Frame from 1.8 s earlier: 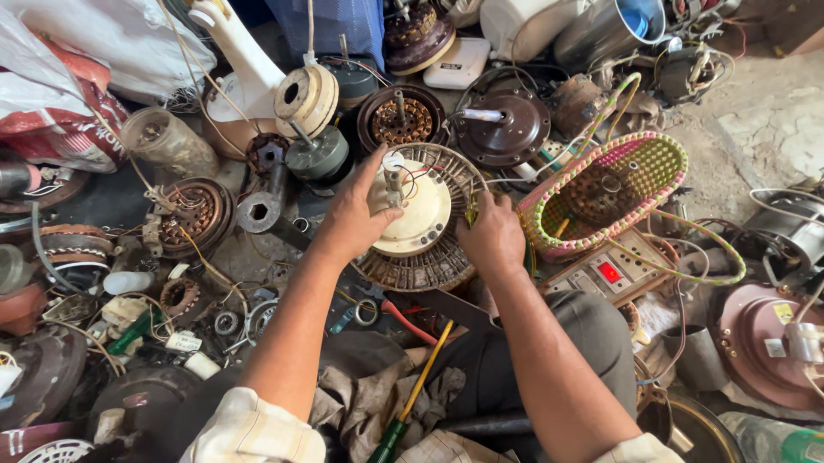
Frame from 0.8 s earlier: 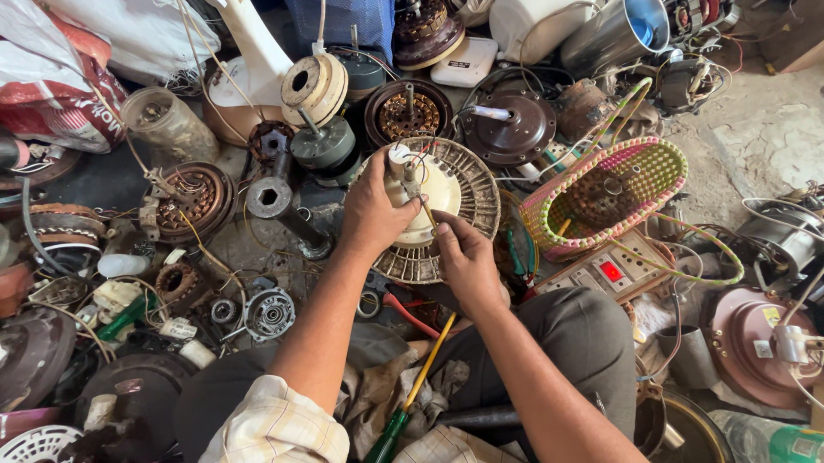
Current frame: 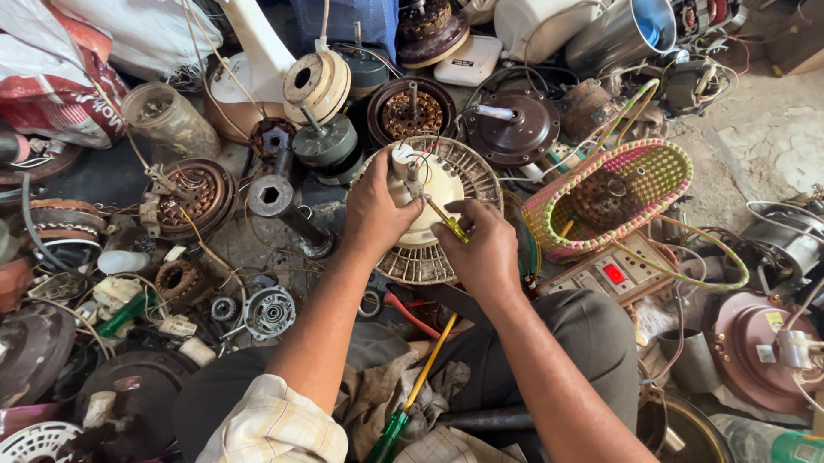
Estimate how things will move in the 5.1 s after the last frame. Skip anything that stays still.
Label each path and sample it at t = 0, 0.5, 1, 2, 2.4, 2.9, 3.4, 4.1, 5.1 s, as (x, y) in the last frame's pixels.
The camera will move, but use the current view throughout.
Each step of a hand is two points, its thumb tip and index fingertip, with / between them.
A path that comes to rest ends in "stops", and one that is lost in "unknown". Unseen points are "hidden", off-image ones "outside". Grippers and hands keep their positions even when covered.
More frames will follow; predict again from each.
small yellow tester screwdriver: (451, 224) (451, 227) (472, 185) (457, 196) (448, 206) (447, 207) (450, 205) (450, 201) (455, 194)
left hand: (428, 196)/(394, 142) (428, 198)/(395, 140) (422, 204)/(399, 141) (412, 209)/(394, 143) (395, 213)/(387, 149) (398, 213)/(389, 147) (404, 212)/(391, 146) (407, 209)/(392, 145) (415, 209)/(393, 145)
right hand: (445, 223)/(455, 209) (446, 237)/(459, 218) (432, 188)/(444, 169) (418, 194)/(431, 183) (411, 200)/(423, 196) (411, 198)/(422, 197) (413, 197)/(424, 197) (413, 197)/(426, 197) (420, 192)/(436, 192)

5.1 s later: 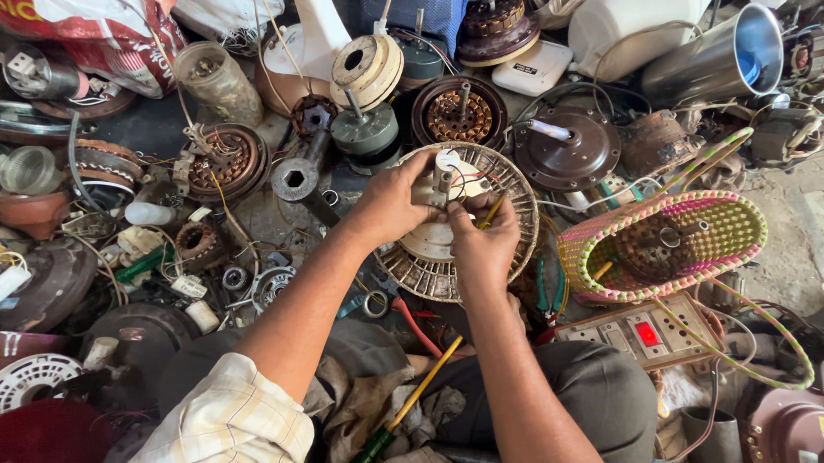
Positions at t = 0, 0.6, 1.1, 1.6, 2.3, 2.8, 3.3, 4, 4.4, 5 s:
small yellow tester screwdriver: (491, 213) (490, 211) (490, 214) (490, 205) (457, 248) (455, 250) (459, 247) (457, 230) (458, 231) (468, 243)
left hand: (445, 219)/(435, 148) (445, 219)/(437, 147) (447, 220)/(437, 147) (450, 222)/(436, 141) (436, 219)/(464, 181) (440, 214)/(464, 178) (438, 216)/(462, 177) (441, 215)/(463, 175) stops
right hand: (454, 203)/(471, 206) (452, 201)/(470, 201) (462, 202)/(463, 203) (461, 203)/(463, 194) (450, 258)/(453, 232) (444, 254)/(454, 225) (450, 246)/(456, 225) (461, 235)/(457, 234) (462, 234)/(462, 239) (472, 228)/(463, 236)

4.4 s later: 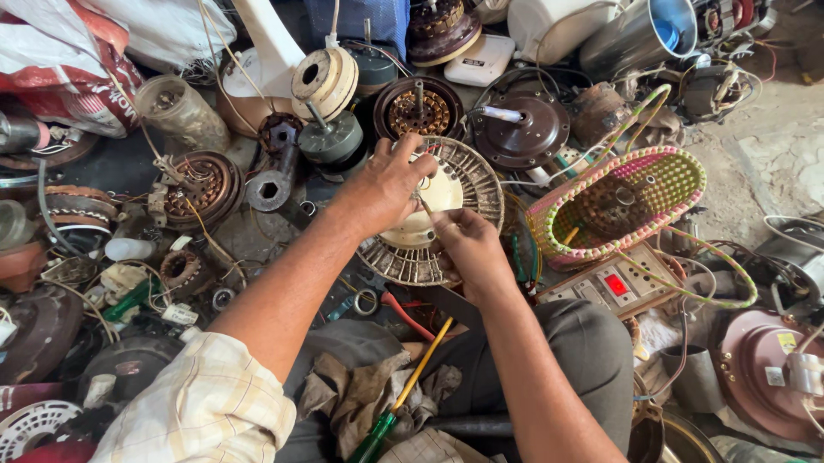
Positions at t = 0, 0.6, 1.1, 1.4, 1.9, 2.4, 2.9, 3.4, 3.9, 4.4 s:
small yellow tester screwdriver: (431, 219) (442, 229) (448, 240) (448, 238) (451, 240) (450, 246) (449, 250) (462, 181) (453, 165) (480, 157)
left hand: (417, 206)/(432, 167) (417, 205)/(433, 165) (411, 201)/(432, 165) (414, 202)/(432, 165) (413, 200)/(434, 168) (413, 201)/(433, 168) (417, 205)/(436, 167) (420, 204)/(414, 113) (422, 200)/(406, 150) (422, 192)/(400, 147)
right hand: (435, 220)/(436, 226) (444, 213)/(437, 223) (443, 215)/(441, 224) (446, 212)/(439, 224) (447, 216)/(439, 226) (438, 215)/(433, 223) (444, 221)/(436, 228) (440, 188)/(443, 189) (432, 165)/(434, 164) (448, 157)/(453, 153)

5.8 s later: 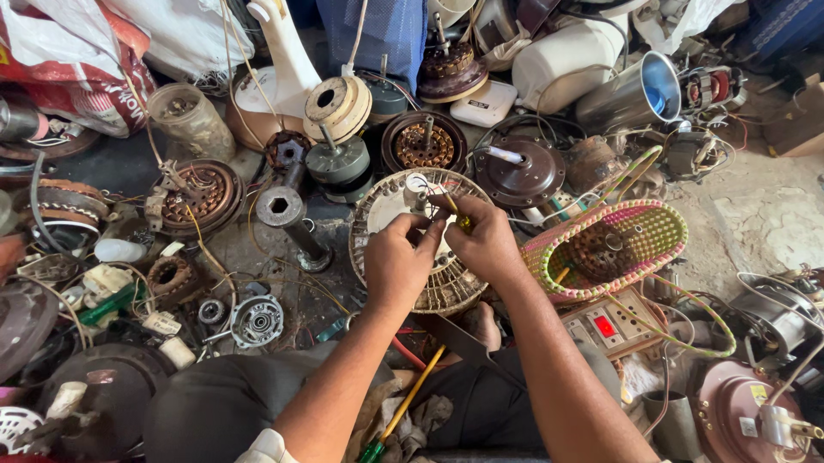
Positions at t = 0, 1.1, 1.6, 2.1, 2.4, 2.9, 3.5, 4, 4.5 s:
small yellow tester screwdriver: (461, 217) (446, 225) (459, 223) (448, 224) (449, 220) (448, 223) (445, 230) (437, 223) (422, 218)
left hand: (439, 224)/(429, 223) (415, 224)/(412, 227) (425, 231)/(419, 232) (423, 231)/(420, 225) (418, 235)/(394, 185) (412, 234)/(396, 213) (412, 229)/(411, 222) (404, 226)/(409, 220) (398, 237)/(389, 192)
right hand: (450, 228)/(439, 202) (426, 224)/(426, 208) (436, 223)/(442, 199) (430, 225)/(430, 222) (420, 228)/(423, 225) (420, 226)/(425, 226) (421, 232)/(421, 212) (422, 229)/(423, 212) (432, 227)/(426, 210)

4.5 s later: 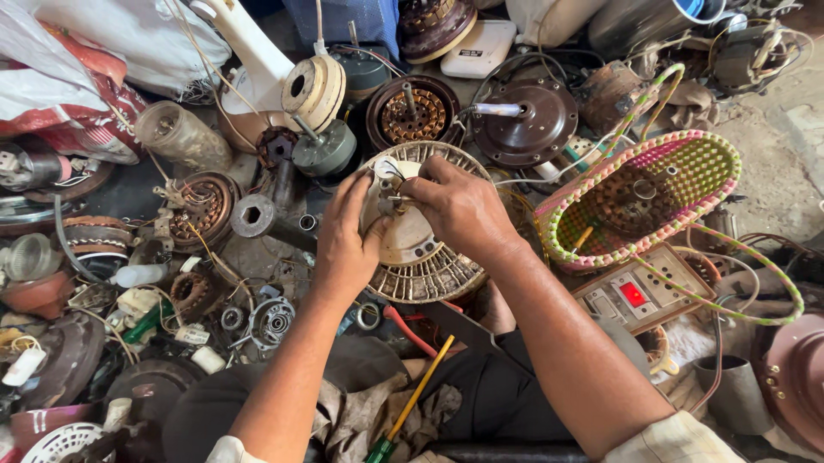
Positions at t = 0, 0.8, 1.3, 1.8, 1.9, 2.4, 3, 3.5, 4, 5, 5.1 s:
small yellow tester screwdriver: (404, 198) (404, 199) (399, 203) (448, 209) (447, 212) (442, 229) (442, 235) (436, 222) (436, 226) (472, 183) (472, 177)
left hand: (387, 221)/(365, 176) (398, 210)/(385, 180) (399, 206)/(389, 178) (404, 209)/(382, 169) (408, 210)/(379, 152) (430, 201)/(384, 141) (432, 199)/(383, 143) (435, 200)/(382, 142) (434, 201)/(383, 144) (418, 214)/(397, 194) (415, 208)/(404, 194)
right hand: (418, 206)/(406, 189) (418, 198)/(405, 181) (421, 199)/(411, 188) (436, 214)/(434, 191) (449, 229)/(450, 224) (444, 248)/(445, 225) (432, 240)/(438, 217) (440, 228)/(441, 220) (439, 229)/(440, 222) (439, 193)/(443, 179) (438, 190)/(445, 176)

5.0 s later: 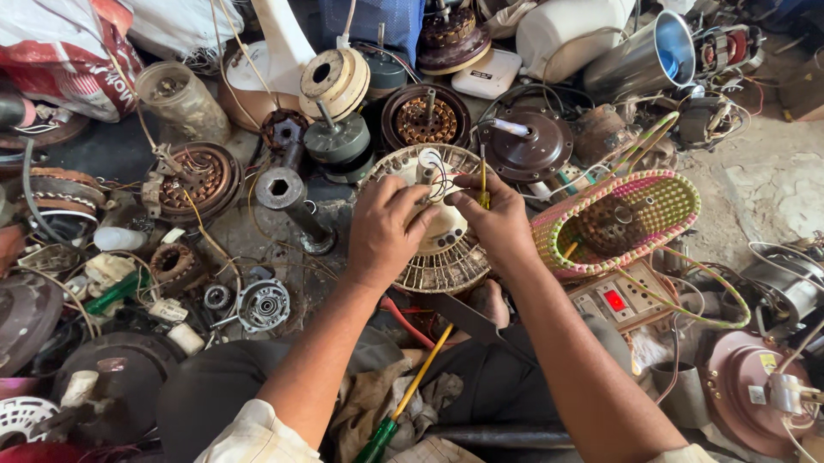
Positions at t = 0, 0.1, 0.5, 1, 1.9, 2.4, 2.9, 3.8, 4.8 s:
small yellow tester screwdriver: (484, 190) (485, 185) (480, 177) (480, 188) (471, 207) (471, 199) (469, 196) (444, 240) (442, 219)
left hand: (438, 211)/(423, 189) (435, 205)/(428, 190) (432, 208)/(426, 209) (413, 203)/(407, 159) (414, 205)/(409, 191) (417, 207)/(410, 190) (414, 211)/(445, 167) (419, 214)/(431, 181) (425, 211)/(436, 175)
right hand: (454, 195)/(457, 184) (454, 192)/(459, 181) (443, 184)/(464, 177) (439, 184)/(460, 188) (439, 190)/(453, 198) (436, 187)/(449, 192) (431, 181)/(449, 185) (435, 245)/(442, 226) (444, 220)/(447, 228)

